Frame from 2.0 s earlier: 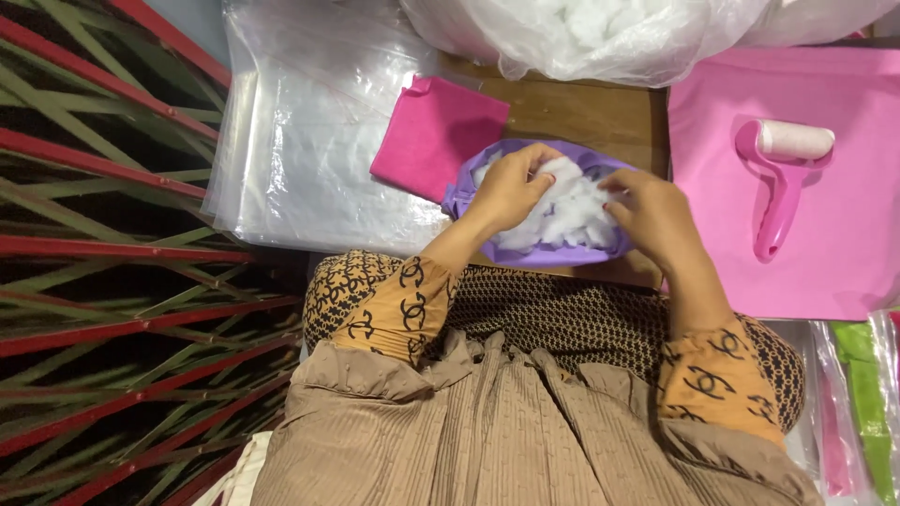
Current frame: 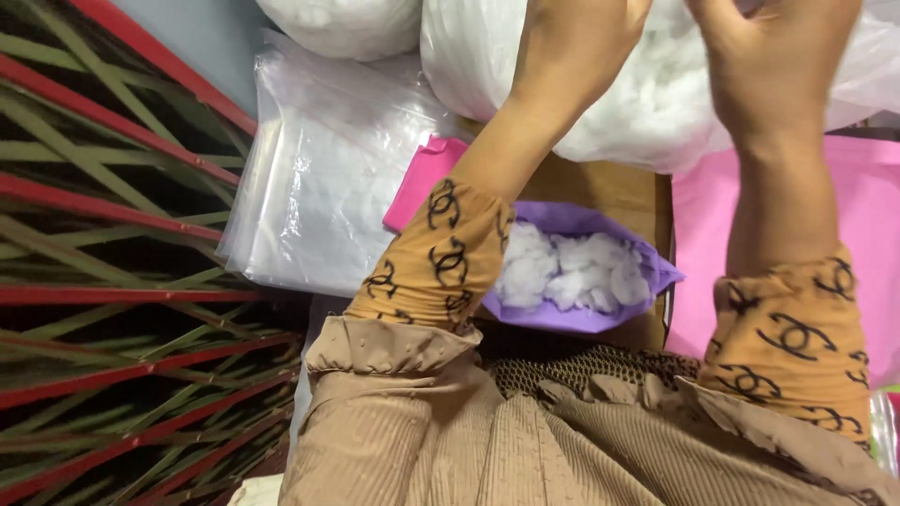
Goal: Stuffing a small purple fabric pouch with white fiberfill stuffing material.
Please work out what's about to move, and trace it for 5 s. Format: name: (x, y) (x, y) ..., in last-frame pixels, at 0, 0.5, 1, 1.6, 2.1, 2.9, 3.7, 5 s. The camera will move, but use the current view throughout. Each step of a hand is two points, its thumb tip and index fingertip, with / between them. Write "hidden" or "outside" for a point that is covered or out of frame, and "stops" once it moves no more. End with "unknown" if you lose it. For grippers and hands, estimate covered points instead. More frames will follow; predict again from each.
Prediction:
left hand: (620, 20)/(626, 4) (537, 268)/(549, 234) (565, 285)/(575, 246) (541, 268)/(564, 253) (558, 269)/(573, 260) (545, 261)/(556, 247) (546, 277)/(554, 249) (553, 24)/(555, 32)

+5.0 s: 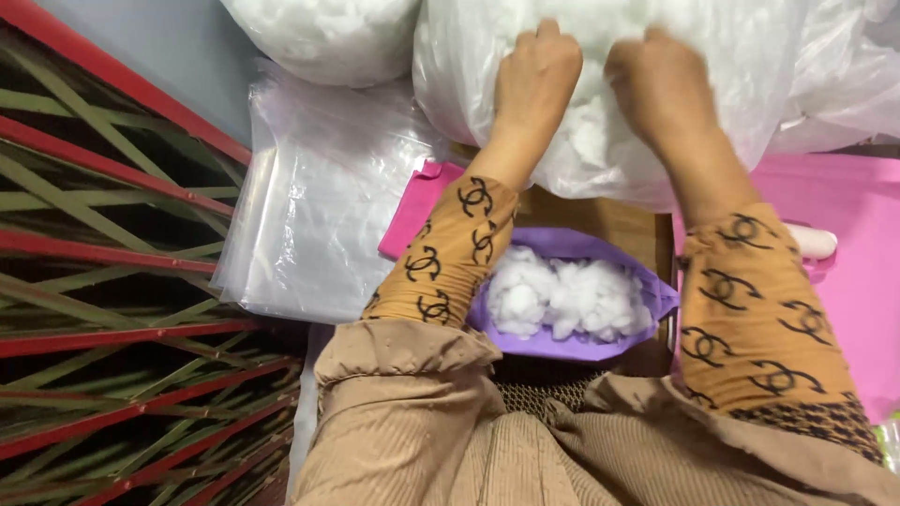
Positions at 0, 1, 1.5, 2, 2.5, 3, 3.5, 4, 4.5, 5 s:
left hand: (553, 54)/(556, 62) (541, 303)/(557, 261) (546, 299)/(561, 281) (550, 295)/(562, 275) (533, 311)/(551, 258) (519, 284)/(534, 263) (537, 281)/(554, 261) (524, 299)/(535, 294) (540, 309)/(550, 277) (565, 307)/(552, 289)
right hand: (626, 69)/(614, 65) (599, 297)/(596, 275) (597, 289)/(590, 270) (579, 300)/(586, 266) (548, 331)/(552, 272) (615, 314)/(615, 288) (603, 303)/(600, 287) (597, 330)/(575, 297) (593, 354)/(580, 287) (581, 332)/(566, 290)

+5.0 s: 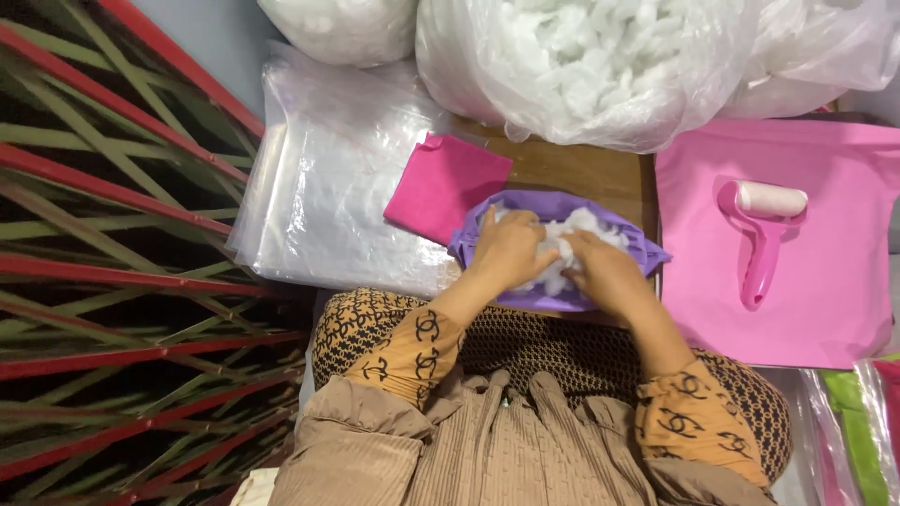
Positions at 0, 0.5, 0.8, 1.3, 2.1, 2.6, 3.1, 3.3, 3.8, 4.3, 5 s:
white fiberfill stuffing: (561, 249) (578, 250) (583, 249) (568, 252) (560, 248) (557, 248) (559, 248) (568, 252) stops
left hand: (556, 252)/(543, 238) (569, 250)/(569, 240) (553, 229)/(553, 217) (531, 248)/(534, 242) (515, 231)/(511, 218) (556, 252)/(544, 223) (547, 259)/(547, 228) (560, 239)/(559, 204) (564, 234)/(558, 197) (572, 91)/(596, 27) outside
right hand: (570, 276)/(557, 238) (596, 266)/(593, 246) (633, 248)/(636, 226) (597, 264)/(591, 246) (585, 246)/(592, 230) (554, 279)/(550, 236) (563, 277)/(550, 233) (609, 251)/(609, 211) (606, 247)/(610, 210) (598, 103)/(611, 34) outside

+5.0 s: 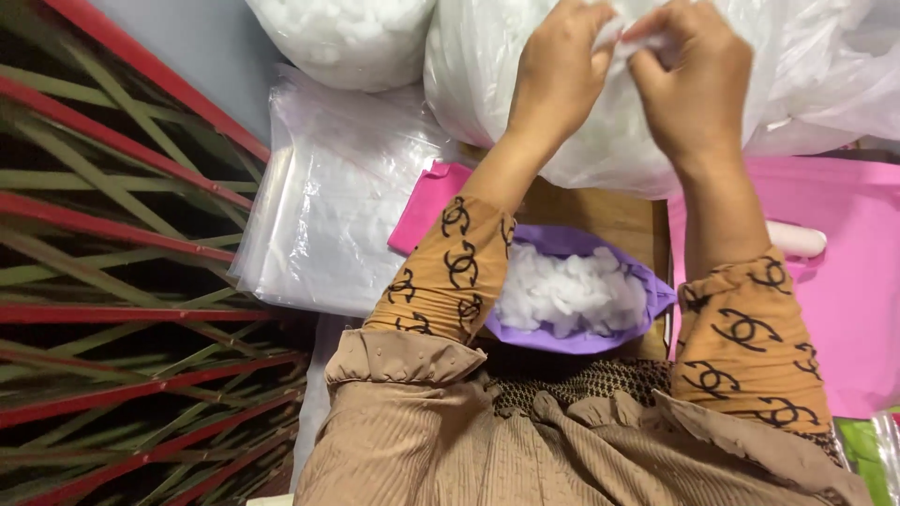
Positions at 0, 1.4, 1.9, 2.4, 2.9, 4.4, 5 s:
white fiberfill clump: (620, 38) (684, 30) (602, 251) (577, 284) hidden hidden hidden
left hand: (610, 40)/(610, 31) outside (579, 255)/(588, 233) (566, 347)/(587, 260) (529, 280)/(553, 274) (517, 292)/(540, 276) (515, 309)/(539, 275)
right hand: (645, 56)/(629, 39) outside (602, 271)/(617, 260) (582, 296)/(587, 286) (609, 305)/(607, 285) (594, 327)/(582, 295) (555, 326)/(544, 279)

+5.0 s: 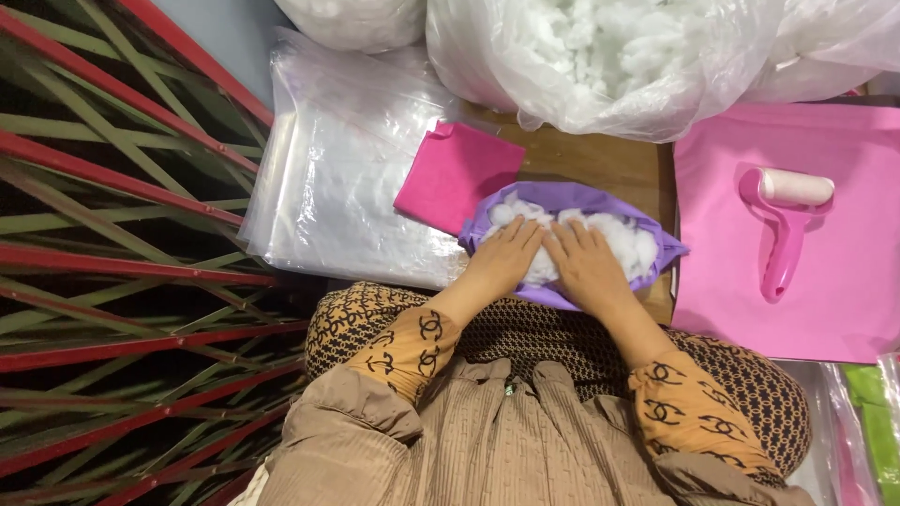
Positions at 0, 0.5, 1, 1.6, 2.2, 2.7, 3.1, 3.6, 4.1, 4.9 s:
white fiberfill stuffing: (555, 245) (578, 244) (582, 248) (557, 238) (558, 242) (584, 244) (586, 248) (581, 247) (558, 242) (553, 243)
left hand: (517, 266)/(540, 231) (556, 264)/(566, 212) (565, 268)/(573, 232) (529, 243)/(533, 204) (539, 278)/(545, 211) (592, 273)/(586, 201) (584, 273)/(572, 228) (591, 265)/(584, 228) (539, 261)/(552, 217) (533, 256)/(545, 206)
right hand: (556, 281)/(544, 235) (594, 275)/(597, 213) (620, 274)/(609, 245) (549, 252)/(574, 202) (547, 257)/(560, 204) (597, 256)/(607, 217) (604, 266)/(598, 235) (596, 278)/(584, 231) (563, 272)/(553, 230) (557, 237)/(556, 220)

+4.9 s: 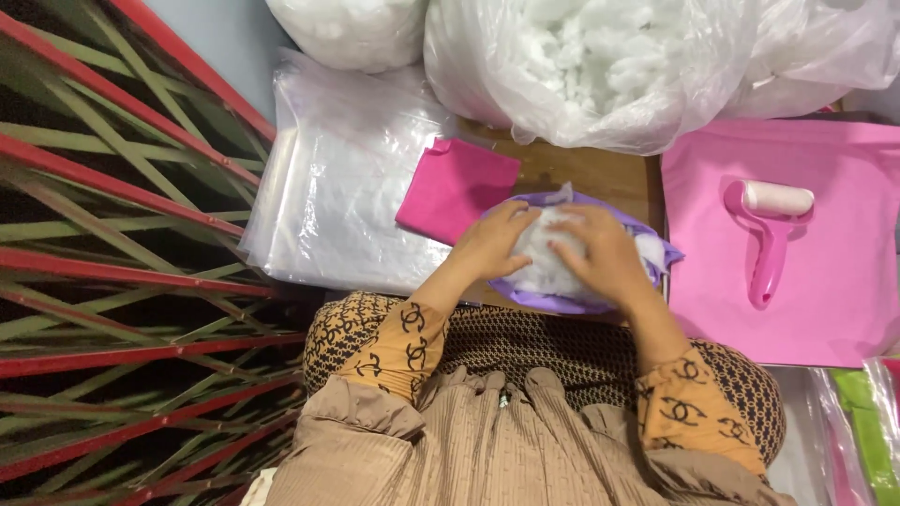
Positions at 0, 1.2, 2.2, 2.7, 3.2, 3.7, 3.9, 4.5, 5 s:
white fiberfill stuffing: (548, 250) (555, 255) (567, 255) (559, 254) (552, 259) (567, 260) (574, 265) stops
white fiberfill clump: hidden hidden hidden hidden hidden hidden hidden (611, 49) (608, 181)
left hand: (528, 263)/(541, 215) (544, 292)/(548, 247) (557, 273)/(570, 227) (525, 237)/(544, 222) (539, 279)/(544, 232) (565, 262)/(572, 216) (591, 186)/(607, 119) (589, 73)/(598, 17) (595, 192)/(610, 144)
right hand: (552, 244)/(550, 228) (562, 293)/(579, 241) (579, 271)/(576, 222) (598, 283)/(582, 224) (557, 276)/(556, 232) (577, 256)/(577, 215) (618, 188)/(644, 124) (630, 56)/(623, 34) (616, 198)/(601, 158)

